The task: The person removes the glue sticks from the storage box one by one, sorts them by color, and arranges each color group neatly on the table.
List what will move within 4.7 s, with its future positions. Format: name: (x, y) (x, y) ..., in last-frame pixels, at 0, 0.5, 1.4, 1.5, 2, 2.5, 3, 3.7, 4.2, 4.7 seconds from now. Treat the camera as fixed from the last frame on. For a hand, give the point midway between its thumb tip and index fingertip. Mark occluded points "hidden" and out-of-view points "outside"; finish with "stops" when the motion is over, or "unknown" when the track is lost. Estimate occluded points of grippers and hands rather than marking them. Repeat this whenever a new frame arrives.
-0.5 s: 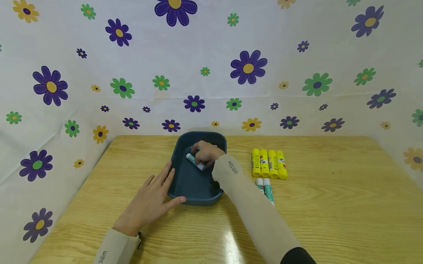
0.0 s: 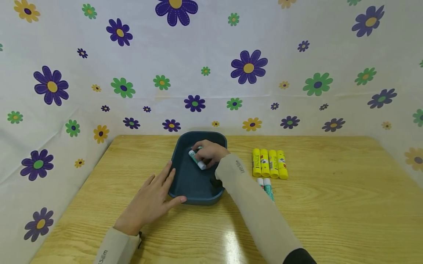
green and white glue stick: (197, 160) (197, 160) (203, 149) (205, 149) (216, 151) (232, 154) (250, 157) (275, 176) (284, 193) (280, 195)
right hand: (195, 155) (196, 153) (201, 142) (204, 142) (215, 143) (230, 146) (248, 150) (271, 167) (279, 184) (276, 185)

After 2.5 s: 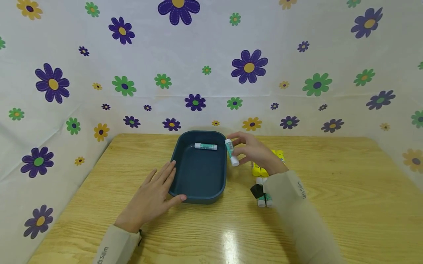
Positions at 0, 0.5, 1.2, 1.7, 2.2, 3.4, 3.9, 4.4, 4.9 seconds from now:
green and white glue stick: (232, 153) (251, 155) (274, 173) (284, 191) (279, 193) (276, 191) stops
right hand: (230, 145) (248, 149) (271, 166) (278, 183) (275, 184) (276, 170) (259, 150) (234, 136) (215, 129)

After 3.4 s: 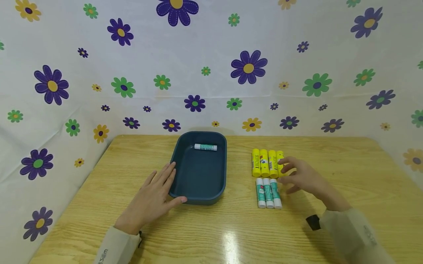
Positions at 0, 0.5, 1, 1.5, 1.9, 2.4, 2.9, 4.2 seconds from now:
green and white glue stick: (206, 147) (206, 147) (206, 147) (206, 147) (206, 147) (206, 147) (206, 147) (200, 157)
right hand: (276, 171) (259, 151) (234, 137) (215, 130) (207, 130) (205, 131) (202, 137) (199, 151)

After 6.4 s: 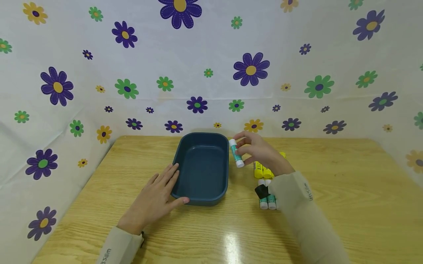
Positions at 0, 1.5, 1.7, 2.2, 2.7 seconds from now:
green and white glue stick: (237, 153) (287, 179) (290, 185) (291, 194) hidden
right hand: (235, 145) (281, 170) (285, 175) (286, 184) unknown

